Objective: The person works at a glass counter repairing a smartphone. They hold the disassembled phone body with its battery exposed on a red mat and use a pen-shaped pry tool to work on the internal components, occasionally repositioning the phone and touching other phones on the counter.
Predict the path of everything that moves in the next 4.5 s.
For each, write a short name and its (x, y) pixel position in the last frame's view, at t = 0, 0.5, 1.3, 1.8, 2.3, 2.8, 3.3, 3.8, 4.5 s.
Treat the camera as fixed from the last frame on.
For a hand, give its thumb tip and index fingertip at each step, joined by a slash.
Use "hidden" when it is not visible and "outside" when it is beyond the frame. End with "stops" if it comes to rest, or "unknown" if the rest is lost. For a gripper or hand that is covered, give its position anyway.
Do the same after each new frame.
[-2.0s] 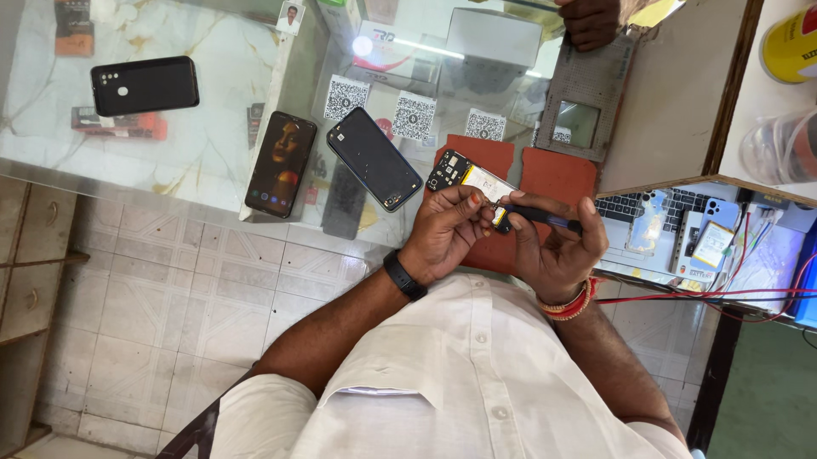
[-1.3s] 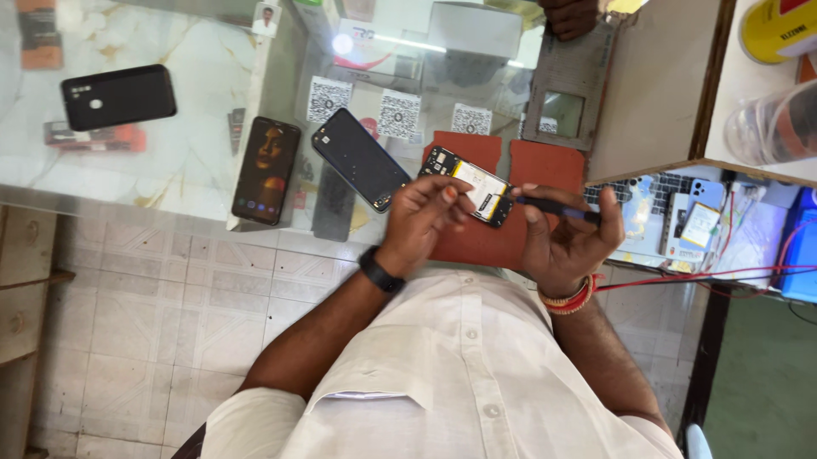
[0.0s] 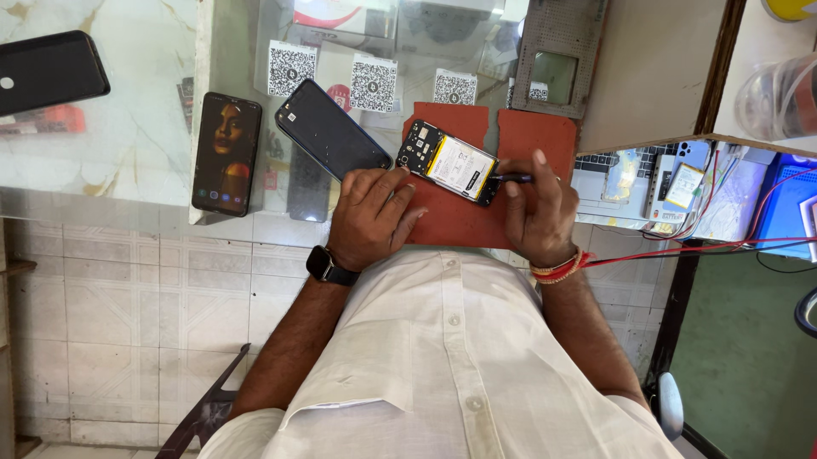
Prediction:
dark blue pen-shaped screwdriver: (514, 177) (509, 174) (509, 165) (512, 163) (505, 167) (510, 166) (514, 154) (377, 123) (356, 125)
left hand: (422, 212)/(409, 188) (421, 206)/(408, 183) (423, 205)/(412, 181) (424, 205)/(413, 182) (395, 197)/(382, 187) (360, 184)/(351, 178) (363, 181)/(354, 175) (328, 169)/(322, 162) (327, 171)/(319, 161)
right hand: (509, 176)/(535, 147) (492, 178)/(516, 144) (512, 163)/(520, 130) (515, 163)/(531, 122) (497, 167)/(518, 131) (513, 162)/(516, 138) (504, 153)/(531, 118) (368, 135)/(370, 85) (351, 130)/(344, 89)

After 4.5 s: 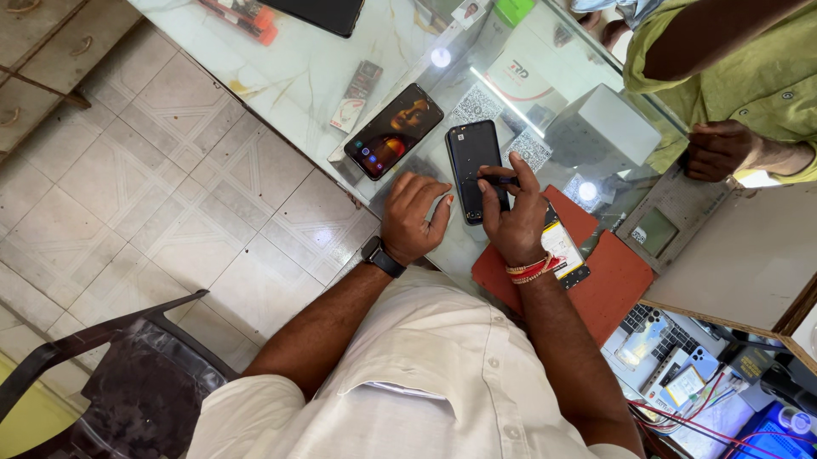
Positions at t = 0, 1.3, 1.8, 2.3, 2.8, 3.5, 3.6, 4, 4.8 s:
dark blue pen-shaped screwdriver: (497, 180) (597, 314) (594, 313) (584, 314) (573, 305) (573, 297) (576, 299) (565, 296) (567, 294)
left hand: (446, 197)/(447, 187) (442, 214)/(444, 208) (443, 215)/(445, 207) (443, 215)/(444, 207) (445, 219)/(448, 211) (450, 222)/(452, 212) (450, 224)/(452, 213) (451, 226)/(452, 215) (454, 229)/(455, 215)
right hand: (485, 181)/(513, 152) (577, 304)/(637, 308) (576, 304)/(633, 305) (565, 305)/(622, 307) (555, 298)/(601, 295) (559, 297)/(594, 279) (563, 299)/(599, 279) (563, 297)/(587, 285) (556, 298)/(588, 280)

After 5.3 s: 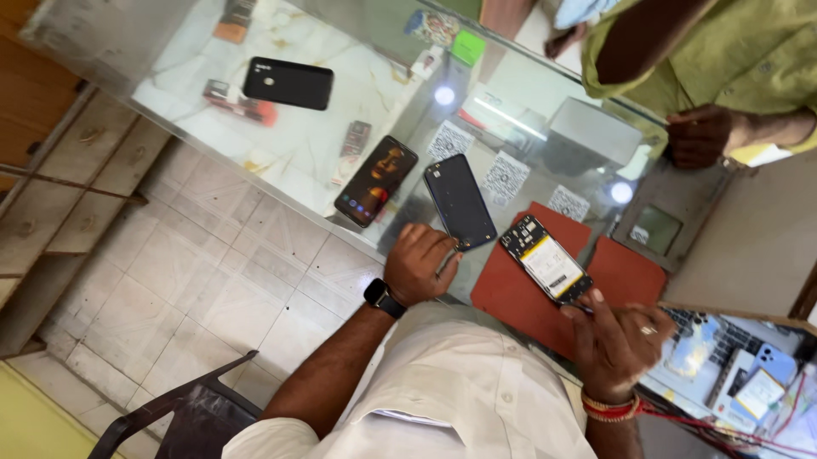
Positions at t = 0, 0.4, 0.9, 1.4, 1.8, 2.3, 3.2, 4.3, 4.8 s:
dark blue pen-shaped screwdriver: (578, 306) (579, 303) (576, 305) (593, 309) (596, 316) (553, 292) (515, 235) (631, 289) (635, 278)
left hand: (457, 253)/(454, 241) (457, 252)/(454, 240) (458, 251)/(455, 241) (465, 261)/(462, 249) (442, 350)/(472, 340) (406, 312)/(408, 314) (372, 286)/(370, 285) (488, 427)/(519, 431) (472, 343)/(481, 318)
right hand: (569, 304)/(593, 290) (570, 307)/(596, 284) (566, 308)/(592, 290) (591, 307)/(610, 292) (582, 309)/(613, 301) (534, 287)/(587, 289) (498, 229)/(530, 217) (609, 278)/(681, 288) (609, 267)/(684, 274)

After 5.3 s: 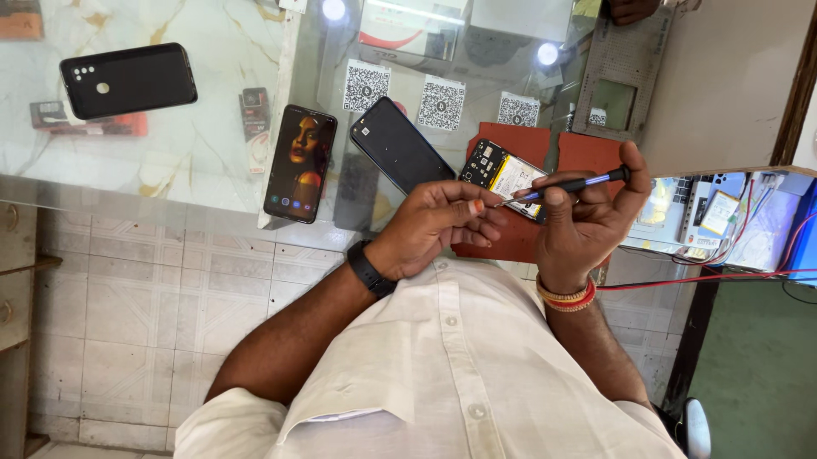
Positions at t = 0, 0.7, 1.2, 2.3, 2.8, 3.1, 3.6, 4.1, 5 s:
dark blue pen-shaped screwdriver: (572, 185) (566, 186) (555, 204) (606, 234) (599, 229) (588, 229) (582, 229) (562, 218) (566, 215)
left hand: (476, 202)/(497, 202) (478, 201)/(490, 204) (478, 204)/(487, 204) (397, 192)/(387, 176) (386, 195)/(374, 180) stops
right hand: (555, 185)/(622, 152) (543, 185)/(612, 156) (526, 203)/(605, 175) (588, 226)/(653, 226) (581, 221)/(638, 220) (569, 222)/(624, 221) (564, 222)/(619, 217) (562, 213)/(583, 193) (568, 211)/(593, 183)

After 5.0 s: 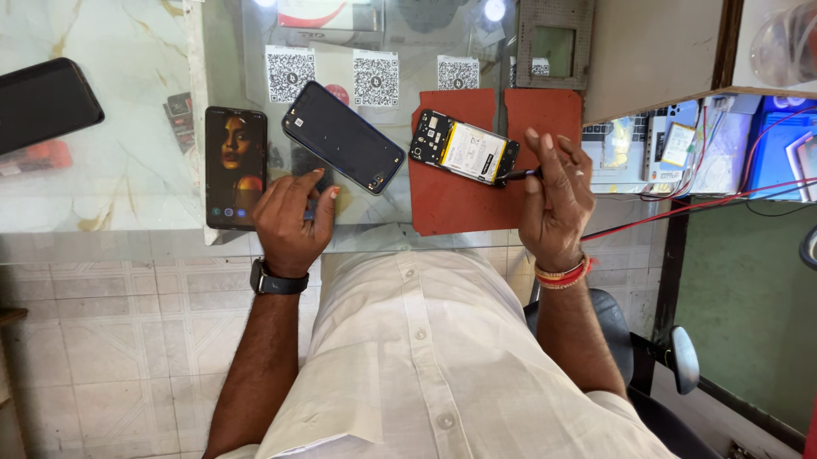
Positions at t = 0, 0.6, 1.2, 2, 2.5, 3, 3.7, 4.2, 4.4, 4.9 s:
dark blue pen-shaped screwdriver: (522, 175) (520, 170) (523, 169) (537, 163) (383, 148) (374, 144) (513, 109) (485, 116) stops
left hand: (332, 184)/(320, 173) (322, 179)/(311, 170) (337, 190)/(327, 179) (340, 202)/(332, 194) (346, 197)/(337, 196) (351, 199)/(340, 198) (355, 211)/(341, 207) stops
right hand: (524, 170)/(542, 137) (513, 172)/(545, 130) (522, 165)/(545, 127) (530, 165)/(552, 132) (381, 149)/(385, 125) (373, 147)/(376, 122) (510, 101)/(555, 70) (473, 114)/(507, 84) stops

